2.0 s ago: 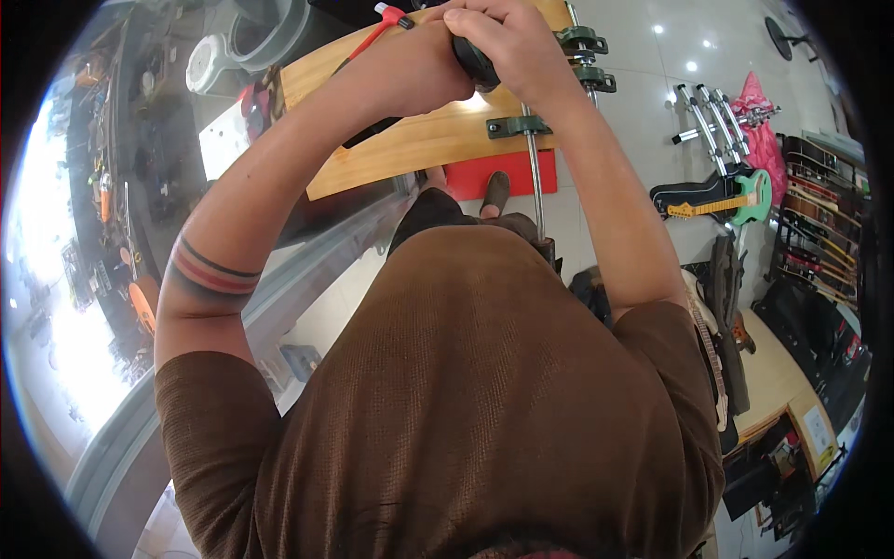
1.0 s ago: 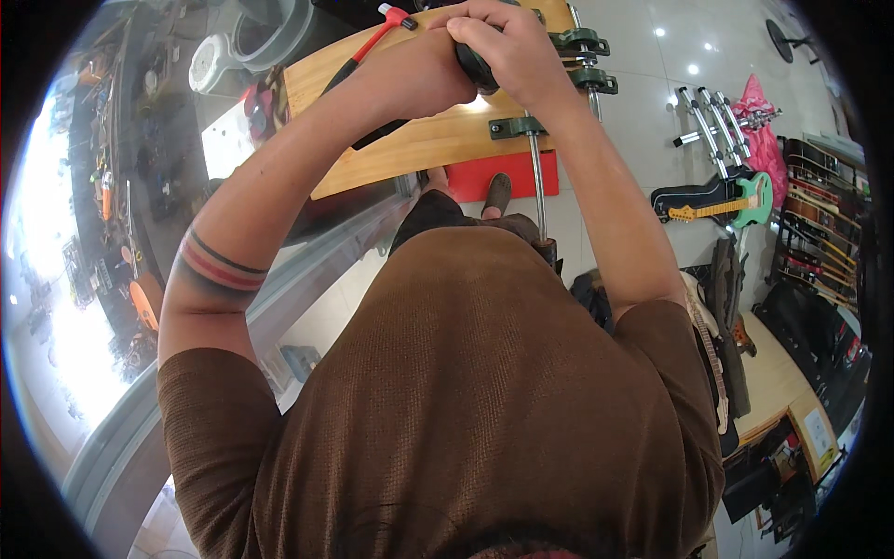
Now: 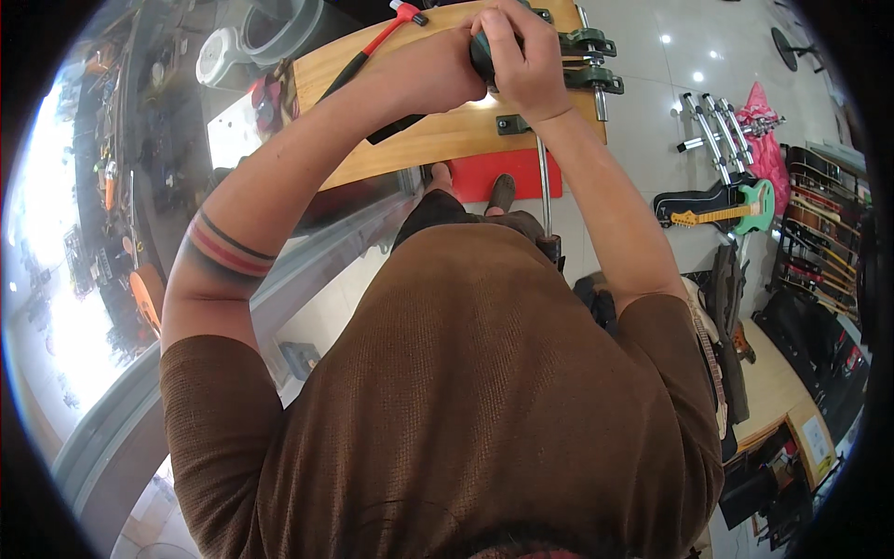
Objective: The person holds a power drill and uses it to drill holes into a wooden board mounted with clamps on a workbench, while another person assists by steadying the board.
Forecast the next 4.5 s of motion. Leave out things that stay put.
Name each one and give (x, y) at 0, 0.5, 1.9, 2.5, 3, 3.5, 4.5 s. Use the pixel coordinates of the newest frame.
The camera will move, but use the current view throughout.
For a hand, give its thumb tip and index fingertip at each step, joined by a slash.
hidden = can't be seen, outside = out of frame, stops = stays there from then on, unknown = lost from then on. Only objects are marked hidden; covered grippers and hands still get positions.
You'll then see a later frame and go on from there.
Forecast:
dark cordless power drill: (482, 57) (479, 53) (372, 45) (355, 18) (322, 19) (363, 38) (382, 45)
left hand: (485, 86)/(489, 50) (485, 84)/(487, 51) (392, 76)/(389, 43) (361, 68)/(371, 41) (334, 64)/(347, 11) (362, 82)/(361, 66) (386, 90)/(379, 77)
right hand: (497, 11)/(490, 27) (499, 0)/(493, 24) outside/(373, 3) outside outside (407, 31)/(374, 14) (412, 80)/(396, 27)

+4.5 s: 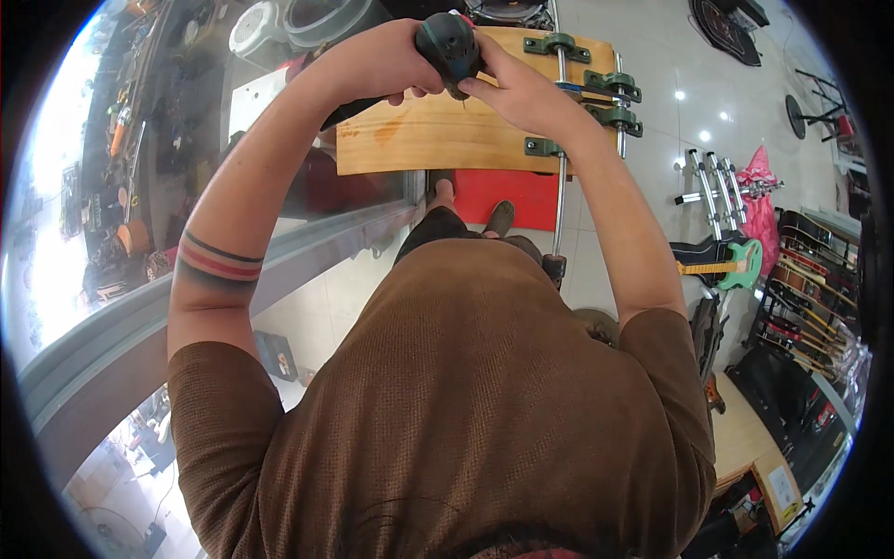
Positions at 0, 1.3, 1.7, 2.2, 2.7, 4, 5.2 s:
dark cordless power drill: (446, 46) (447, 45) (449, 48) (457, 79) (459, 79) stops
left hand: (442, 86)/(436, 74) (444, 84)/(438, 73) (443, 85)/(441, 76) (440, 96)/(427, 94) stops
right hand: (463, 85)/(458, 34) (465, 77)/(459, 37) (476, 42)/(472, 15) (386, 19)/(399, 17) (396, 22)/(405, 16) (399, 25)/(410, 25) (398, 26)/(411, 29)

